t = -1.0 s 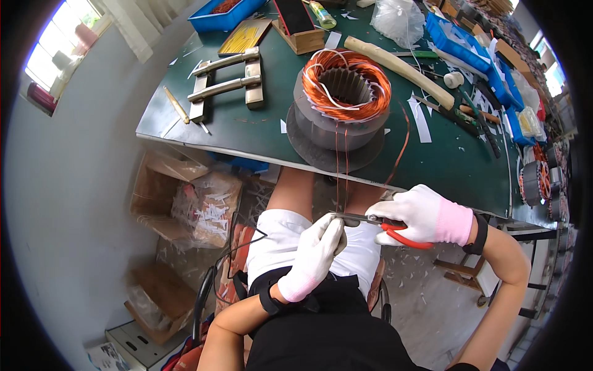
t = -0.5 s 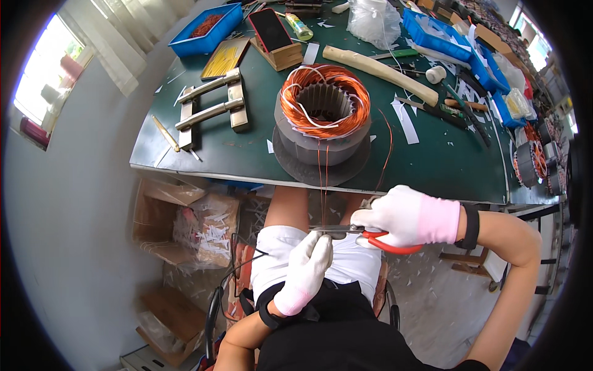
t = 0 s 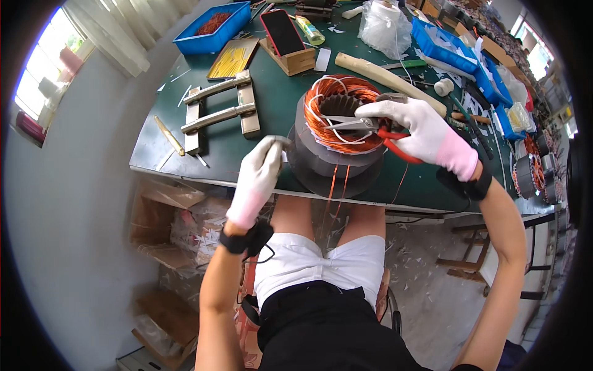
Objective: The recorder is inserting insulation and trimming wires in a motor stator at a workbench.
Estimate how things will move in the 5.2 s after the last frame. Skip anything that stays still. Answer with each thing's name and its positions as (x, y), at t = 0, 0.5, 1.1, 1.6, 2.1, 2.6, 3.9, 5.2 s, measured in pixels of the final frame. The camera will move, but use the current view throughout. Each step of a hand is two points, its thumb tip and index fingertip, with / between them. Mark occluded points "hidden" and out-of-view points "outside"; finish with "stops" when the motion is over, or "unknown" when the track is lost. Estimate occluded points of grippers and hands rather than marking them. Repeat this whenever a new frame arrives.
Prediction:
red-handled scissors: (382, 130) (406, 190) (413, 170) (417, 170) (398, 99) (354, 233) (407, 191) (426, 274)
left hand: (279, 149)/(288, 150) (333, 201)/(338, 194) (373, 185)/(370, 184) (380, 183)/(377, 180) (307, 239)/(316, 234) (307, 176)/(311, 169) (325, 187)/(325, 175) (385, 189)/(388, 183)
right hand: (385, 133)/(362, 109) (401, 210)/(391, 183) (414, 179)/(404, 160) (418, 167)/(418, 159) (377, 113)/(378, 91) (337, 239)/(344, 218) (383, 203)/(376, 177) (411, 276)/(420, 254)

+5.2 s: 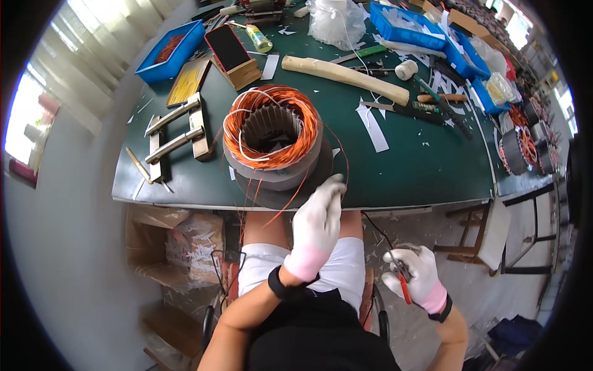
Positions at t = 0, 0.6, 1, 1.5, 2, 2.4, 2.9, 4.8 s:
red-handled scissors: (401, 276) (323, 236) (314, 233) (411, 178) (406, 165) (411, 123) stops
copper-wound stator: (518, 150) (518, 150) (518, 150) (518, 150) (518, 150) (518, 150) (518, 150) (501, 171)
left hand: (336, 194)/(341, 187) (274, 199)/(277, 192) (279, 203)/(279, 194) (162, 146)/(170, 145) (158, 59)/(160, 57) (214, 170)/(224, 158) (259, 158)/(271, 153) (505, 170)/(502, 146)
right hand: (381, 280)/(389, 257) (313, 238)/(311, 224) (304, 234)/(310, 224) (403, 178)/(406, 158) (402, 163)/(399, 142) unknown

